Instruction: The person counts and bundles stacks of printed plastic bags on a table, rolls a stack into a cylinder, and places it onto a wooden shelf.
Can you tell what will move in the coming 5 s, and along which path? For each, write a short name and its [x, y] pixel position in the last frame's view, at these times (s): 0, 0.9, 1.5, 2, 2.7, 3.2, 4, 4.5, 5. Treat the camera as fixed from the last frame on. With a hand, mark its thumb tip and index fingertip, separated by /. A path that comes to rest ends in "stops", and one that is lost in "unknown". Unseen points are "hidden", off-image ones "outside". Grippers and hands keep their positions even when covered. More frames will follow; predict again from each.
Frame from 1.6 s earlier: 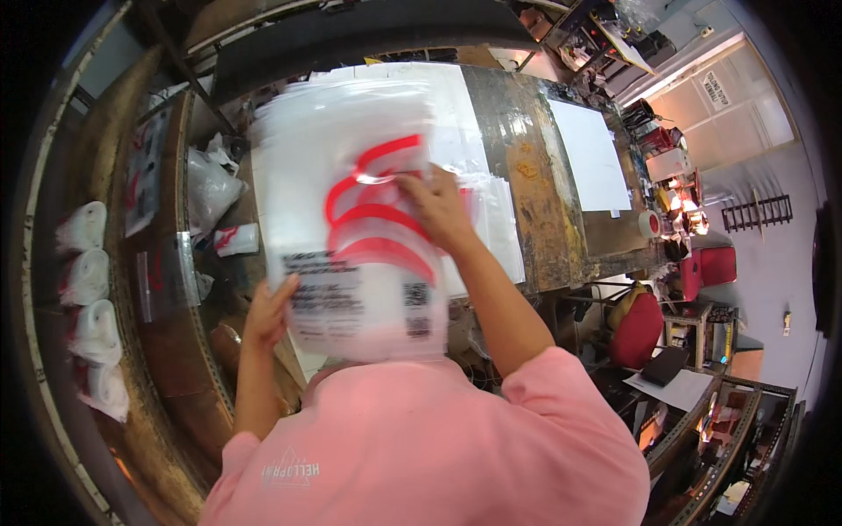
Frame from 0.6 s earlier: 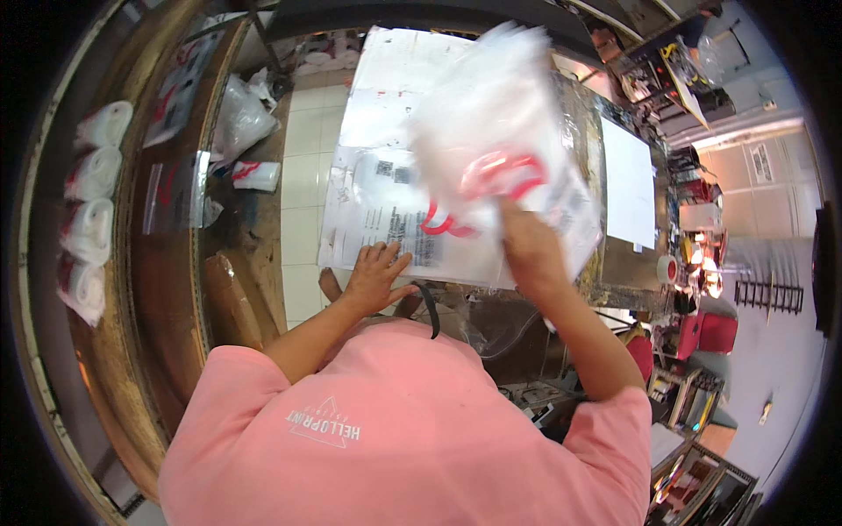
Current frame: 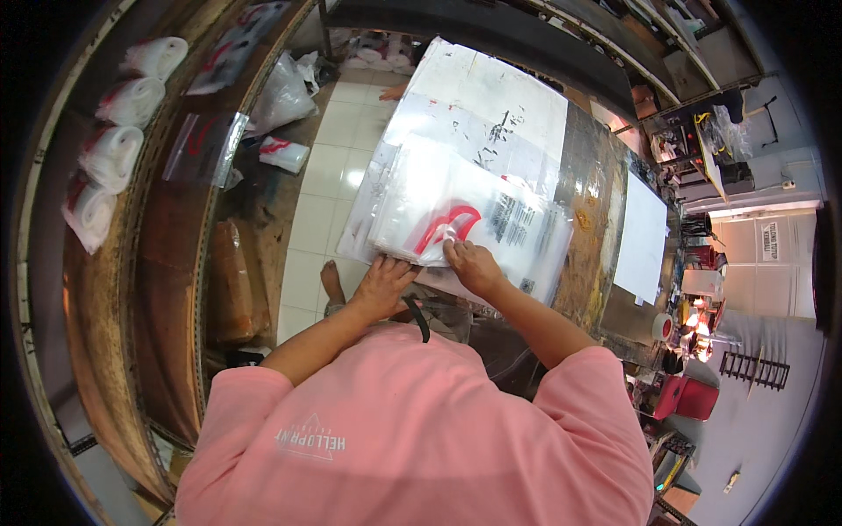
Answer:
single clear plastic bag with red print: [204, 147] [197, 137] [203, 150] [272, 137] [564, 228] [477, 241] hidden hidden hidden
left hand: [417, 308]/[418, 266] [234, 171]/[212, 161] [210, 179]/[206, 179] [230, 128]/[265, 119] [429, 274]/[435, 259] [380, 209]/[374, 204] [405, 178]/[376, 182] [432, 207]/[384, 183] [423, 202]/[379, 181]
right hand: [455, 260]/[450, 244] [449, 266]/[459, 247] [444, 251]/[455, 245] [400, 233]/[404, 234] [613, 225]/[606, 212] [448, 187]/[453, 191] [539, 247]/[578, 252] [530, 253]/[533, 252] [525, 249]/[526, 244]

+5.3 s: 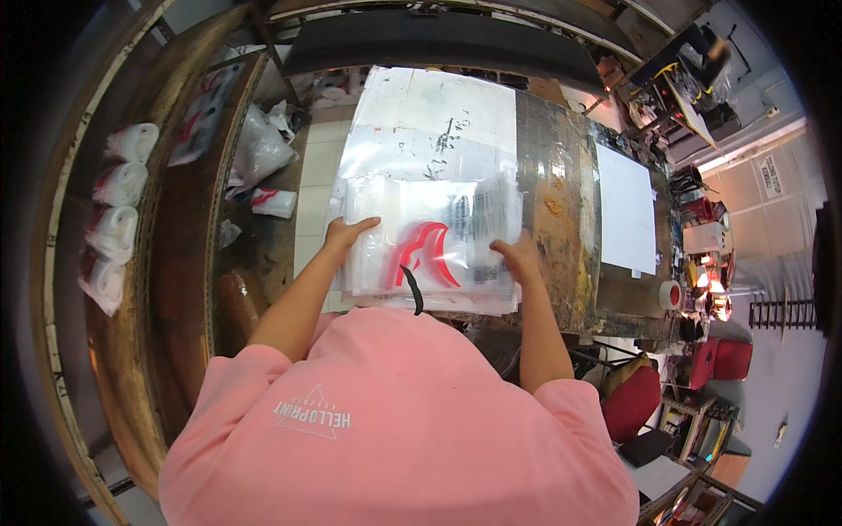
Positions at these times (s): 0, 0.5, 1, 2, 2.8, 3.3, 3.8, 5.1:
stack of clear plastic bags with red print: [429, 239] [409, 247] [415, 243] [393, 240] [465, 231] [438, 218] [443, 221] [453, 224]
left hand: [376, 222]/[360, 221] [387, 233]/[373, 234] [396, 229]/[370, 221] [395, 231]/[377, 210] [438, 264]/[434, 202] [423, 258]/[416, 180] [426, 256]/[423, 187] [428, 254]/[421, 177]
right hand: [492, 245]/[506, 230] [460, 254]/[482, 238] [435, 254]/[466, 240] [392, 255]/[426, 236] [480, 276]/[487, 246] [435, 208]/[469, 165] [457, 218]/[477, 170] [458, 245]/[511, 181]

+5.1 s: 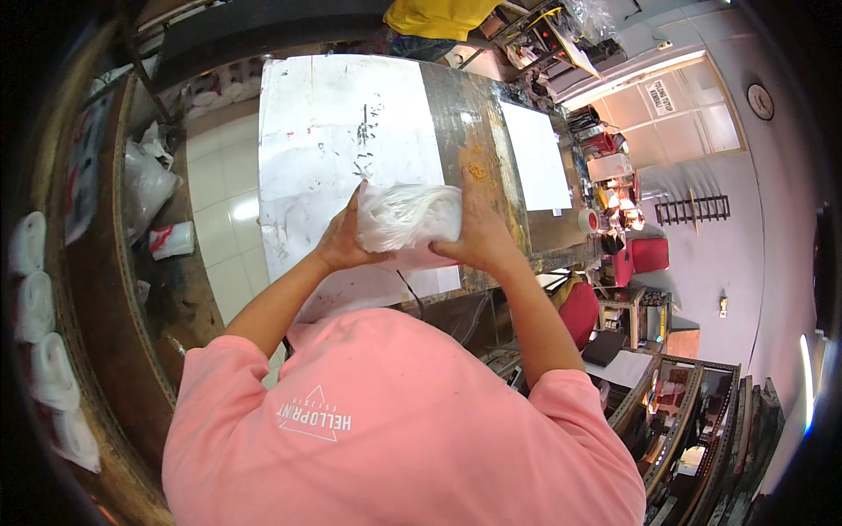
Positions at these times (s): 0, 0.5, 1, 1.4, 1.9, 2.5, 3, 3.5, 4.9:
stack of clear plastic bags with red print: [409, 222] [407, 224] [409, 227] [404, 226] [401, 225] [422, 238] [437, 230] [388, 183] [354, 205]
left hand: [391, 258]/[362, 181] [381, 274]/[384, 193] [382, 270]/[384, 198] [318, 189]/[353, 166] [377, 157]/[405, 193] [401, 297]/[399, 205] [445, 261]/[415, 213] [401, 183]/[367, 153] [367, 193]/[346, 183]
right hand: [436, 248]/[469, 173] [440, 239]/[458, 199] [437, 239]/[450, 198] [445, 238]/[450, 197] [444, 234]/[452, 192] [454, 223]/[468, 196] [459, 209]/[463, 188] [407, 205]/[421, 182] [364, 235]/[383, 178]

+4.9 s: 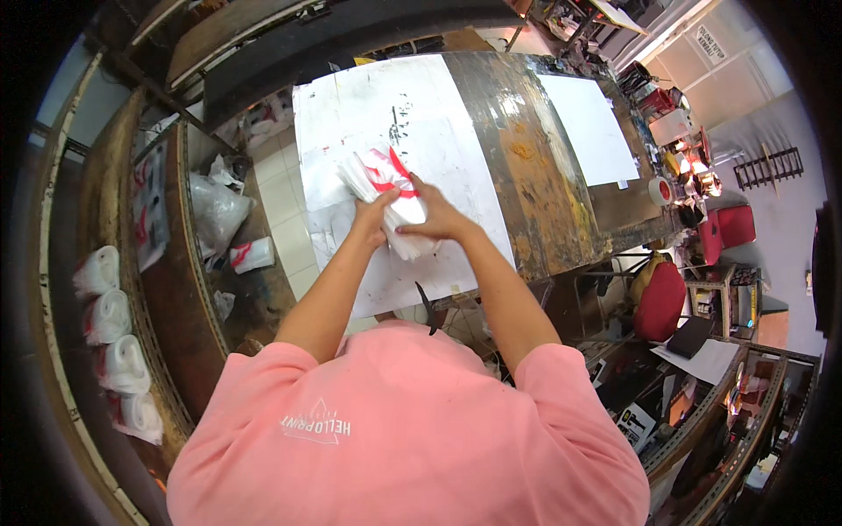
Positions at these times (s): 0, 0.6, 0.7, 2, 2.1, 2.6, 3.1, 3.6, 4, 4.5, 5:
stack of clear plastic bags with red print: [389, 204] [384, 210] [384, 211] [397, 346] [395, 358] [369, 380] [341, 417] [320, 430] [305, 408] [293, 390] [317, 350]
left hand: [398, 190]/[383, 184] [381, 195]/[377, 190] [378, 197]/[376, 192] [408, 373]/[397, 321] [408, 383]/[394, 331] [373, 408]/[362, 356] [349, 437]/[340, 366] [328, 406]/[331, 375] [305, 396]/[303, 375] [294, 384]/[288, 367] [271, 348]/[282, 341]
right hand: [400, 231]/[412, 172] [416, 216]/[431, 179] [437, 202]/[451, 174] [388, 291]/[380, 295] [376, 306]/[371, 313] [403, 266]/[402, 285] [332, 383]/[301, 344] [309, 417]/[299, 405] [321, 422]/[329, 419] [312, 402]/[311, 387] [321, 337]/[312, 334]

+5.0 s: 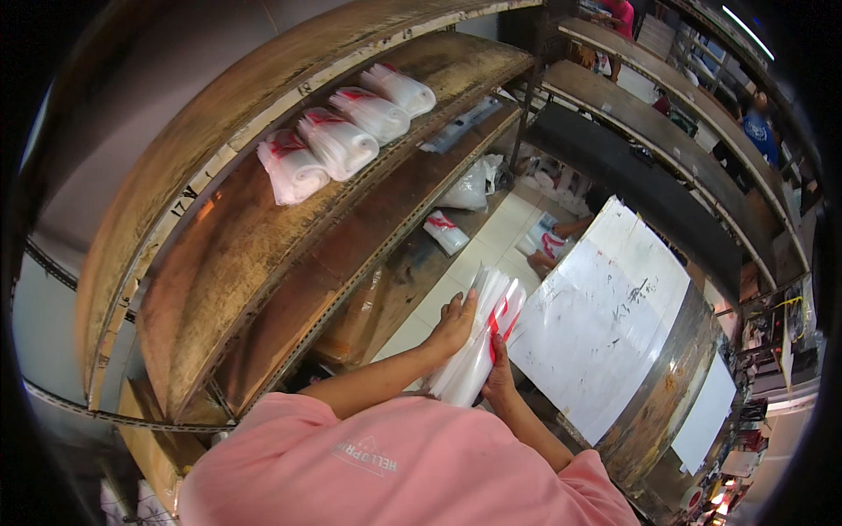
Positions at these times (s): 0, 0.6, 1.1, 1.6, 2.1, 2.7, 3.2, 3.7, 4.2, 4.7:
stack of clear plastic bags with red print: [479, 335] [494, 326] [503, 306] [505, 265] [485, 118] [447, 81] [452, 73] [435, 79] stops
left hand: [476, 296]/[465, 301] [461, 309]/[475, 314] [501, 311]/[465, 286] [494, 280]/[494, 273] [480, 122]/[485, 126] [440, 59]/[444, 68] [465, 54]/[457, 51] [453, 95]/[449, 77] [465, 102]/[473, 91] [499, 125]/[498, 94]
right hand: [496, 334]/[480, 324] [515, 331]/[487, 317] [502, 307]/[501, 289] [530, 243]/[527, 239] [586, 233]/[564, 236] [589, 254]/[571, 263] [560, 249]/[564, 253] [544, 249]/[552, 247] [537, 258]/[552, 255] [531, 253]/[546, 246]

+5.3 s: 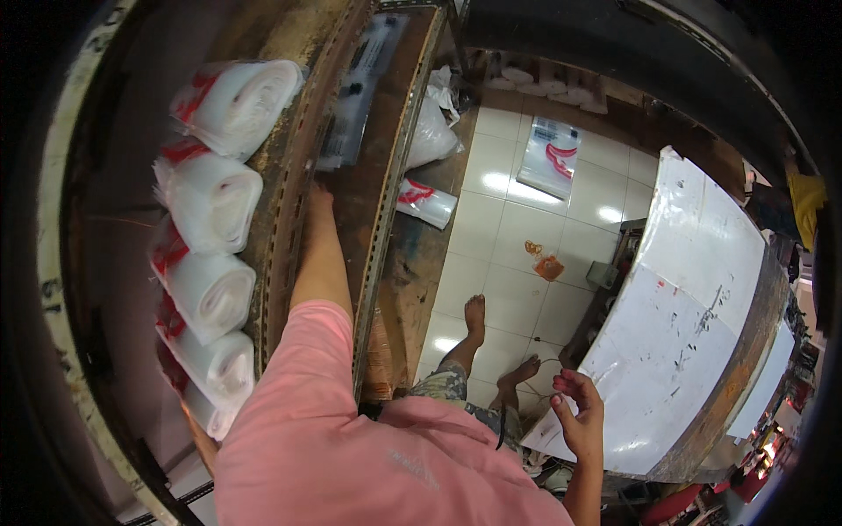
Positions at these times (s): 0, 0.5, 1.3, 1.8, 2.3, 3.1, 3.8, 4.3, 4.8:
second stack of clear plastic bags with red print: [345, 121] [346, 113] [357, 164] [373, 275] [542, 469] [637, 511] [766, 465] [670, 432] [672, 427]
left hand: [311, 172]/[319, 174] [296, 158]/[302, 160] [326, 202]/[333, 200] [363, 322]/[367, 315] [438, 396]/[444, 381] [646, 479]/[642, 476] [736, 405]/[729, 417] [649, 366]/[643, 365] [650, 361]/[627, 328]
right hand: [552, 400]/[565, 374] [543, 361]/[559, 340] [477, 223]/[484, 210] [418, 254]/[420, 255] [545, 366]/[542, 356] [646, 522]/[652, 514] [695, 498]/[706, 492] [647, 434]/[652, 418] [641, 439]/[647, 425]

